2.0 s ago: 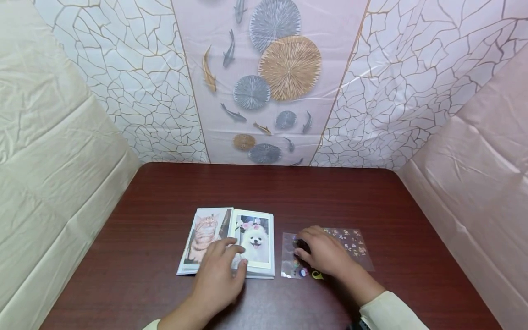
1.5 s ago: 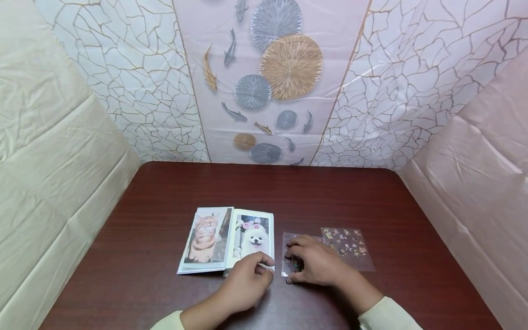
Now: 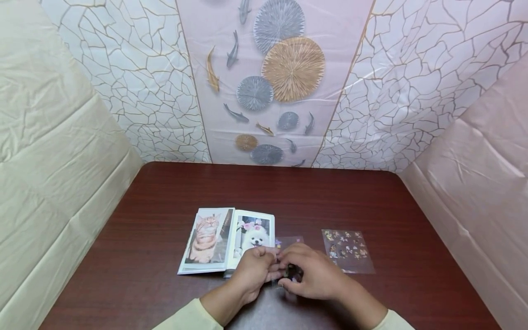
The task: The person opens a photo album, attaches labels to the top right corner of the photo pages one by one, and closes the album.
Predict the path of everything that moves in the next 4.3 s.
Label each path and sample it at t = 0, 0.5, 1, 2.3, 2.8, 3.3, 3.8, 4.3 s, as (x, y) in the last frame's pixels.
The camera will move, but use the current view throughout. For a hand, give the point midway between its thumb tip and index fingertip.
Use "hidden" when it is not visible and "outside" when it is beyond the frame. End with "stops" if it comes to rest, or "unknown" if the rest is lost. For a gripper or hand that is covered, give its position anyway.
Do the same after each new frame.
clear sticker sheet: (295, 262) (295, 267) (296, 270) (296, 274) (295, 273) (295, 273) (298, 267) (302, 260)
small purple sticker: hidden hidden hidden (285, 257) (292, 249) (294, 252) (299, 245) (301, 239)
right hand: (285, 273) (289, 253) (289, 256) (297, 251) (301, 249) (303, 252) (309, 245) (311, 238)

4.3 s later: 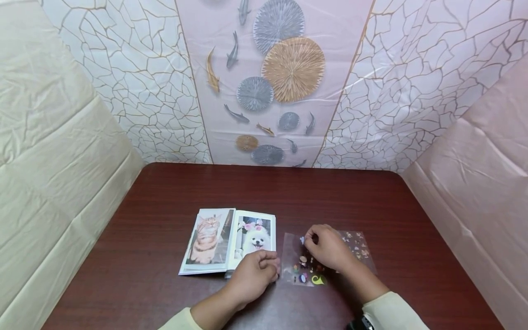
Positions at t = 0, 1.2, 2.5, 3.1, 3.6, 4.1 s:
small purple sticker: (302, 239) (292, 228) (236, 207) hidden hidden hidden
left hand: (282, 260) (235, 254) (238, 263) (236, 260) stops
right hand: (312, 239) (300, 226) (245, 205) (237, 208) (236, 212) (235, 215)

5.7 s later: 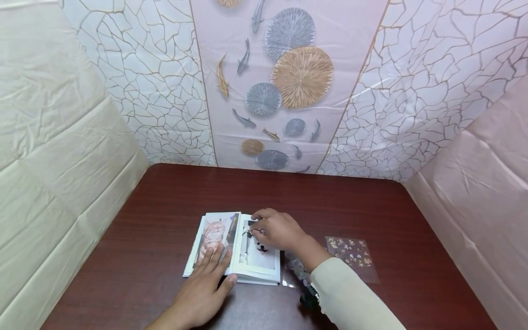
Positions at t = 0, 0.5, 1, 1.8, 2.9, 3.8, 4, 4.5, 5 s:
clear sticker sheet: (299, 269) (299, 269) (299, 269) (299, 269) (304, 262) (298, 258) (297, 258) (293, 255) (288, 253)
left hand: (239, 260) (239, 257) (241, 255) (267, 266) (290, 272) (293, 259) stops
right hand: (257, 230) (273, 233) (288, 240) (298, 264) (302, 268) (291, 273) (290, 274) (295, 270) (295, 269)

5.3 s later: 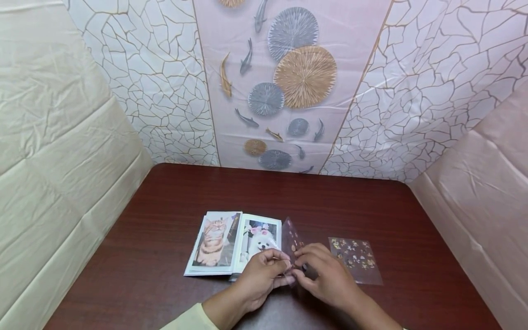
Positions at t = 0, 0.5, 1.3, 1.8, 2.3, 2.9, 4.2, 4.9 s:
clear sticker sheet: (291, 247) (287, 247) (287, 246) (291, 249) (293, 248) (296, 254) (305, 254) (304, 258)
small pink sticker: hidden hidden hidden (300, 264) (303, 261) (308, 255) (324, 255) (320, 256)
left hand: (295, 261) (299, 263) (299, 263) (297, 262) (295, 259) (293, 258) (281, 251) (276, 262)
right hand: (300, 268) (300, 269) (300, 268) (306, 265) (312, 260) (316, 253) (329, 248) (327, 253)

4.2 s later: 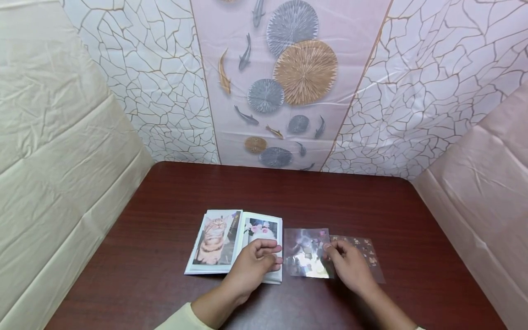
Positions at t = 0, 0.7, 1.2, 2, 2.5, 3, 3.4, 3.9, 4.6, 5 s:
small pink sticker: (325, 254) (321, 254) (321, 252) (294, 228) (281, 217) (277, 217) (274, 220) (273, 221) hidden hidden
left hand: (282, 250) (276, 261) (278, 279) stops
right hand: (330, 247) (328, 252) (328, 251) (302, 226) (289, 217) (284, 217) (281, 220) (279, 222) (277, 228) (277, 239)

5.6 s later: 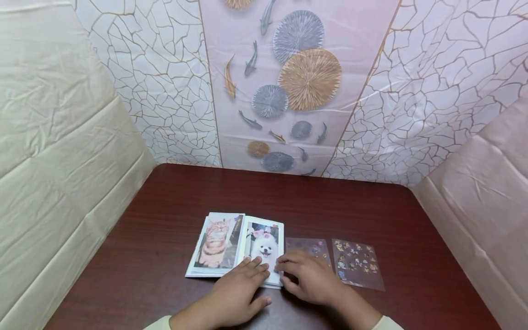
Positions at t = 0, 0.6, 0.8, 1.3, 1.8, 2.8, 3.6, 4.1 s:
small photo album: (238, 249) (238, 249) (238, 249) (239, 246) (245, 245) (261, 252) stops
left hand: (275, 283) (241, 265) (225, 256) (216, 260) (227, 255) (246, 249) (269, 276) (261, 272)
right hand: (284, 272) (289, 283) (290, 283) (293, 277) (301, 272) (293, 275) (304, 273) (305, 275)

